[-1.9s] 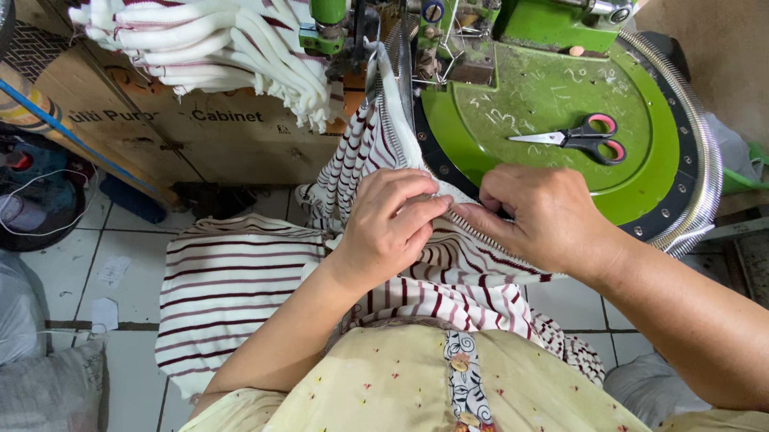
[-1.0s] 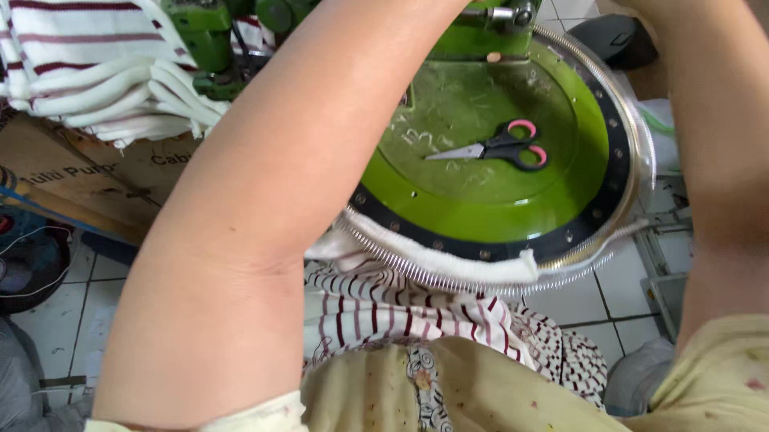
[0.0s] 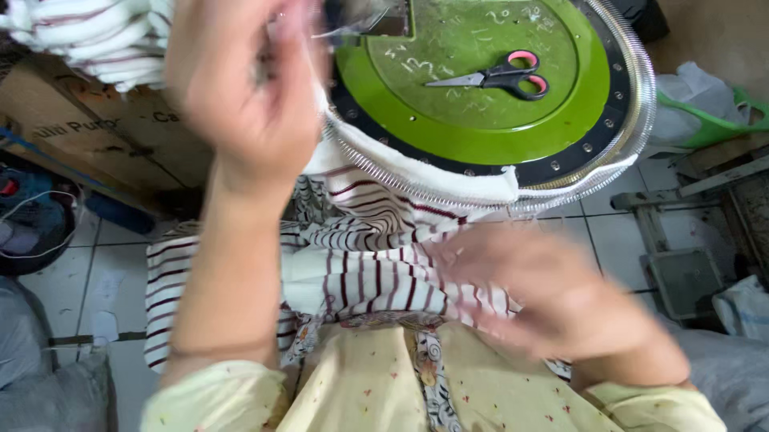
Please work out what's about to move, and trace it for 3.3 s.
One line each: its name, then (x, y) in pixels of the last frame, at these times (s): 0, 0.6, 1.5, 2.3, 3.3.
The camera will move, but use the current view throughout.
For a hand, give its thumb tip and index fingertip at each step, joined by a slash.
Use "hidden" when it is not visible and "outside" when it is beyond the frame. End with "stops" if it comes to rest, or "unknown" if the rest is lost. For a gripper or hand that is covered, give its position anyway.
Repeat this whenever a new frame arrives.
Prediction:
striped knit garment: (367, 198) (340, 184) (392, 215) stops
thin white fabric strip: (595, 178) (595, 178) (617, 228) (617, 214) (677, 177)
round needle dial of green linking machine: (481, 78) (489, 70) (488, 116) (477, 110) (458, 105)
left hand: (296, 26)/(308, 25) (330, 72)/(311, 52) (548, 237)/(558, 200) (584, 204)/(595, 174) (636, 178)/(640, 138)
right hand: (470, 313)/(455, 276) (373, 216)/(374, 187) (622, 213)/(640, 223) (596, 197)/(612, 192) (649, 162)/(665, 149)

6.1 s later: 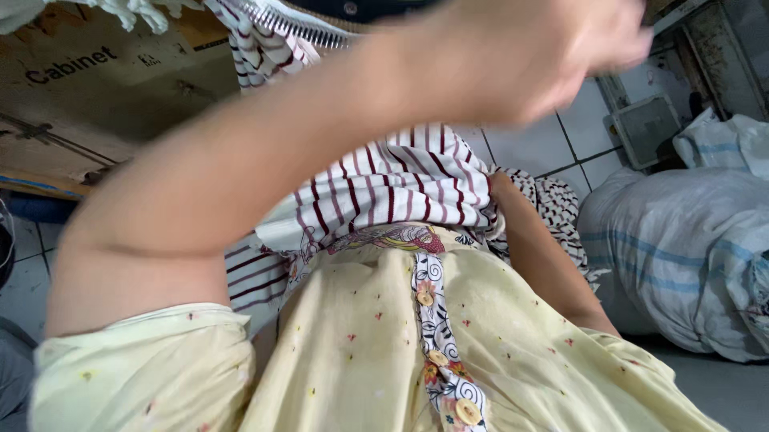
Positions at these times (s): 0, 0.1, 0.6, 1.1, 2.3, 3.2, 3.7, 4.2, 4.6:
striped knit panel: (390, 186) (402, 213) (409, 186) (362, 203) (231, 169) (214, 165) (238, 183) (282, 181) (323, 188)
left hand: (557, 108)/(626, 86) (493, 133)/(546, 117) (402, 130)/(423, 107) (349, 157)/(336, 135) (244, 47)/(252, 48) (219, 61)/(212, 42) (268, 75)/(261, 57) (300, 79)/(290, 61) (331, 89)/(323, 75)
right hand: (477, 161)/(491, 170) (475, 166)/(490, 169) (494, 139)/(504, 133) (420, 143)/(417, 133) (346, 65)/(365, 79) (361, 80)/(371, 77) (368, 80)/(375, 73) (401, 70)/(410, 69) (444, 68)/(462, 64)

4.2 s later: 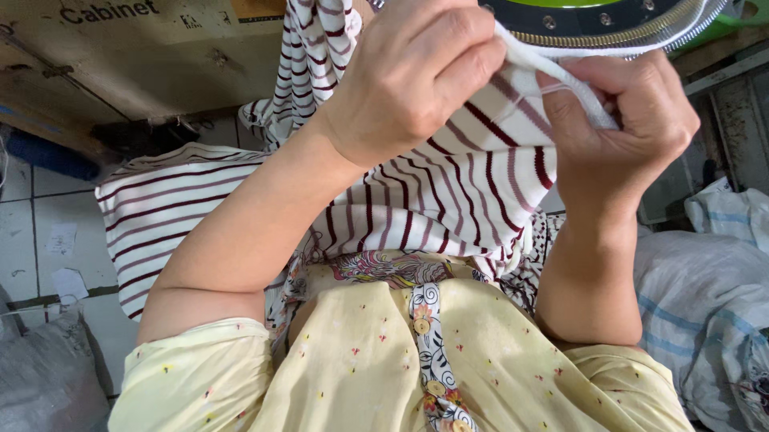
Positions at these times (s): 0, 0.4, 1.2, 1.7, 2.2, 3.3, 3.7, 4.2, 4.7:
striped knit panel: (463, 174) (478, 186) (503, 211) (482, 107) (434, 163) (405, 214) stops
striped knit panel: (156, 222) (156, 222) (156, 222) (156, 222) (195, 245) (347, 158) (353, 143) (419, 189) (406, 125)
left hand: (473, 67)/(480, 47) (505, 85)/(512, 69) (586, 68)/(586, 63) (502, 170)/(524, 148) (263, 234)/(254, 234) (288, 44)/(261, 38) (469, 189)/(481, 118) (440, 175)/(442, 137) (421, 101)/(429, 94)
right hand: (555, 80)/(573, 80) (584, 86)/(604, 85) (634, 44)/(647, 53) (602, 67)/(632, 81) (556, 89)/(539, 78) (513, 187)/(509, 155) (530, 196)/(546, 179) (460, 157)/(480, 134) (534, 157)/(539, 156)

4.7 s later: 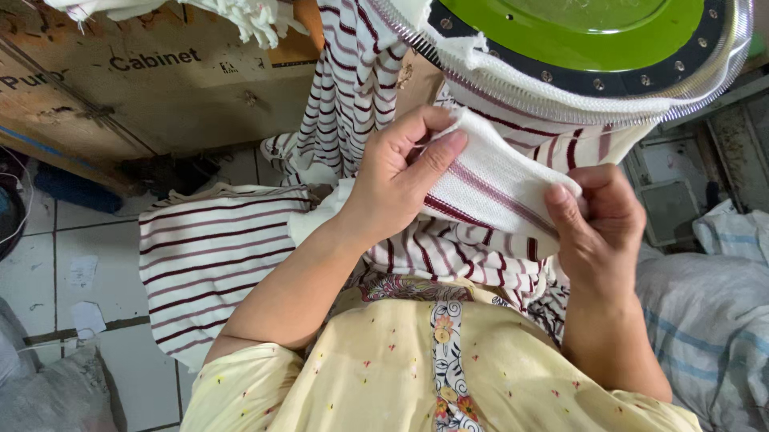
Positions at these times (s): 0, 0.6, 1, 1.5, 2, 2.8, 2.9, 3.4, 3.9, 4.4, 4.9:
striped knit panel: (487, 192) (436, 155) (433, 140) (443, 129) (478, 158) (494, 179) (497, 181) (513, 186) (510, 200) (501, 190) (526, 178)
thin white fabric strip: (709, 86) (709, 86) (709, 86) (709, 86) (709, 86) (709, 86) (709, 86) (709, 86) (709, 86) (709, 86) (672, 97)
round needle dial of green linking machine: (571, 26) (571, 26) (571, 26) (571, 26) (571, 26) (571, 26) (571, 26) (571, 26) (571, 26) (571, 26) (591, 29)
left hand: (459, 147)/(465, 140) (444, 99)/(441, 96) (427, 79)/(433, 80) (412, 62)/(415, 49) (428, 80)/(447, 64) (469, 117)/(488, 95) (470, 116)/(486, 94) (500, 119)/(518, 101) (528, 133)/(557, 107) (526, 124)/(558, 95) (580, 98)/(549, 62)
right hand: (558, 191)/(564, 191) (490, 125)/(498, 111) (482, 113)/(502, 123) (502, 126)/(523, 141) (547, 143)/(570, 154) (568, 171)/(574, 176) (573, 170)/(583, 173) (588, 136)/(599, 150) (569, 130)/(577, 156) (560, 129)/(568, 139) (667, 109)/(691, 111)

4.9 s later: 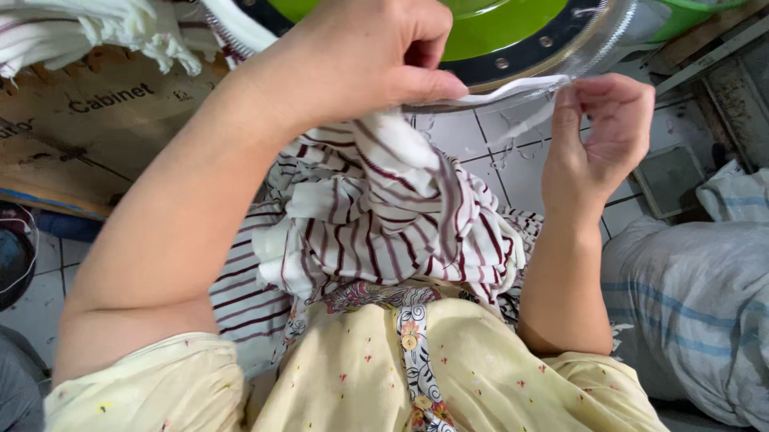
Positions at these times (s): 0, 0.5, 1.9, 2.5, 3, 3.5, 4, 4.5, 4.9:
striped knit panel: (384, 254) (384, 254) (384, 254) (384, 254) (384, 254) (390, 235) (428, 219) (435, 210) (411, 220)
thin white fabric strip: (535, 84) (548, 97) (599, 59) (620, 20) (614, 22) (601, 43) (587, 69) stops
round needle dial of green linking machine: (469, 24) outside (407, 0) outside (382, 4) (432, 20) stops
left hand: (453, 98)/(417, 67) (675, 46)/(660, 33) (573, 73)/(582, 26) (593, 38)/outside (597, 23)/outside (612, 16)/outside (399, 173)/(400, 167) (369, 158)/(362, 144) (346, 157)/(336, 148)
right hand: (567, 90)/(588, 89) (575, 111)/(592, 109) (598, 59)/(619, 43) (611, 21)/(628, 6) (628, 73)/(653, 59) (327, 126)/(313, 106) (459, 144)/(448, 129) (489, 162)/(483, 154) (398, 171)/(383, 163)

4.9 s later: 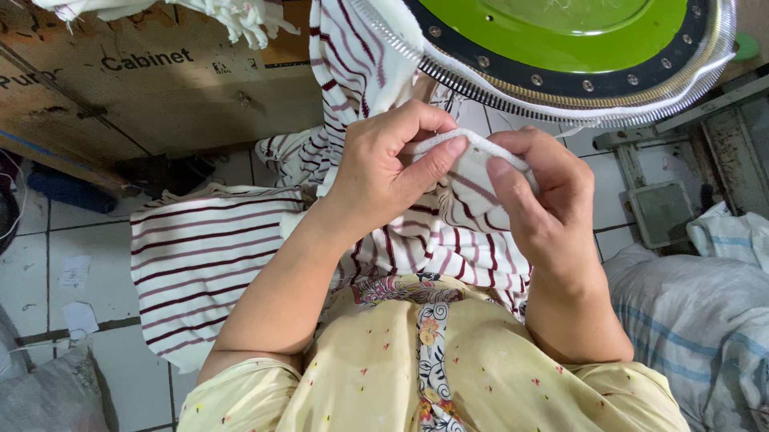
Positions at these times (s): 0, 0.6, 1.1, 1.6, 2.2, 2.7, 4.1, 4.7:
striped knit panel: (463, 216) (423, 200) (443, 175) (489, 180) (532, 235) (532, 227) (487, 220) (468, 223)
round needle dial of green linking machine: (553, 26) (553, 26) (553, 26) (553, 26) (564, 26) (529, 26) (529, 33) (531, 26)
left hand: (461, 144)/(448, 134) (438, 105)/(438, 95) (443, 94)/(428, 90) (448, 116)/(463, 94) (633, 139)/(687, 101) (697, 92)/outside (486, 126)/(460, 131) (489, 138)/(458, 141)
right hand: (501, 165)/(488, 156) (453, 104)/(470, 108) (497, 112)/(511, 116) (538, 135)/(564, 142) (624, 154)/(629, 146) (642, 127)/(639, 125) (562, 144)/(612, 108) (496, 106)/(536, 85)

